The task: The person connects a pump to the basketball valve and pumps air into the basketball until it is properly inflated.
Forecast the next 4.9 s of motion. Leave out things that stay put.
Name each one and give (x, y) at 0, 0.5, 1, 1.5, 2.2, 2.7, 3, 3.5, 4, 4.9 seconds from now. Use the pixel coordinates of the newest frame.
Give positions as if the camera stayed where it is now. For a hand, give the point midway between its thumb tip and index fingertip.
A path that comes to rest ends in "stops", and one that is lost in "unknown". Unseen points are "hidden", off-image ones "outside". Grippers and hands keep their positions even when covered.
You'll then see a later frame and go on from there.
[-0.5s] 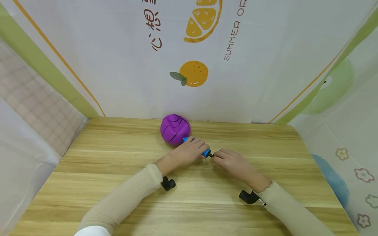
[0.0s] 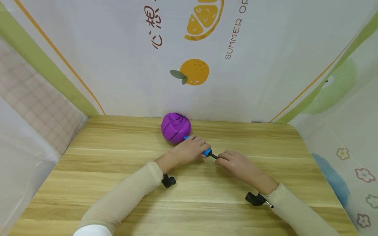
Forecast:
right hand: (214, 164) (228, 173) (222, 168) (211, 163) (220, 170) (228, 175) (220, 169) (211, 163) (223, 172) (215, 165)

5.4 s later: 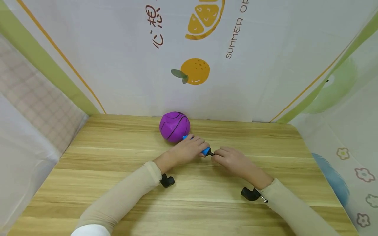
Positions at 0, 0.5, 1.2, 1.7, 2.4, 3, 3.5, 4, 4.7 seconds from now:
right hand: (212, 161) (227, 171) (218, 165) (210, 160) (227, 171) (215, 163) (210, 159) (226, 170) (211, 159)

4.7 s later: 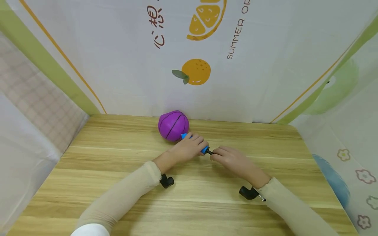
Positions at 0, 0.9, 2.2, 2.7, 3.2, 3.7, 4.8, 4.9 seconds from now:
right hand: (212, 160) (228, 171) (225, 168) (217, 161) (209, 156) (226, 169) (217, 163) (223, 166)

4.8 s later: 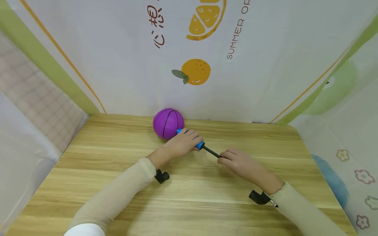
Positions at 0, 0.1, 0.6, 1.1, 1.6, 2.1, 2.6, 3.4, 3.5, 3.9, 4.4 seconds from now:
right hand: (216, 162) (222, 166) (216, 161) (207, 155) (225, 169) (215, 161) (210, 158) (214, 159) (210, 156) (208, 155) (224, 167)

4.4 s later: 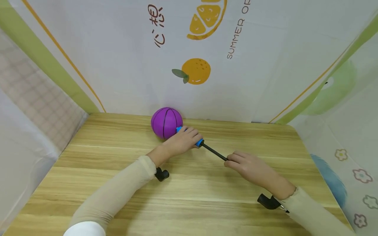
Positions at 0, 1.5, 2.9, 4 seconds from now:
right hand: (224, 166) (218, 160) (218, 158) (220, 161)

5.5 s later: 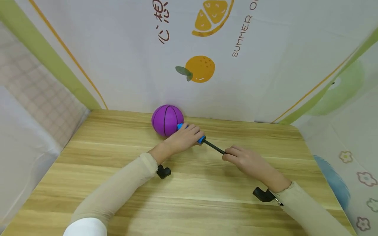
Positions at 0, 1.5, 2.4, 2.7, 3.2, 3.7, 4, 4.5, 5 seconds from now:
small purple basketball: (168, 121) (171, 121) (174, 125) stops
blue hand pump: (194, 134) (202, 135) (205, 131) (205, 131) (206, 133) stops
left hand: (199, 142) (187, 126) (183, 127) (184, 127) (185, 128) (185, 128) stops
right hand: (221, 160) (214, 145) (213, 133) (211, 133) (190, 130) (190, 131) (191, 132) stops

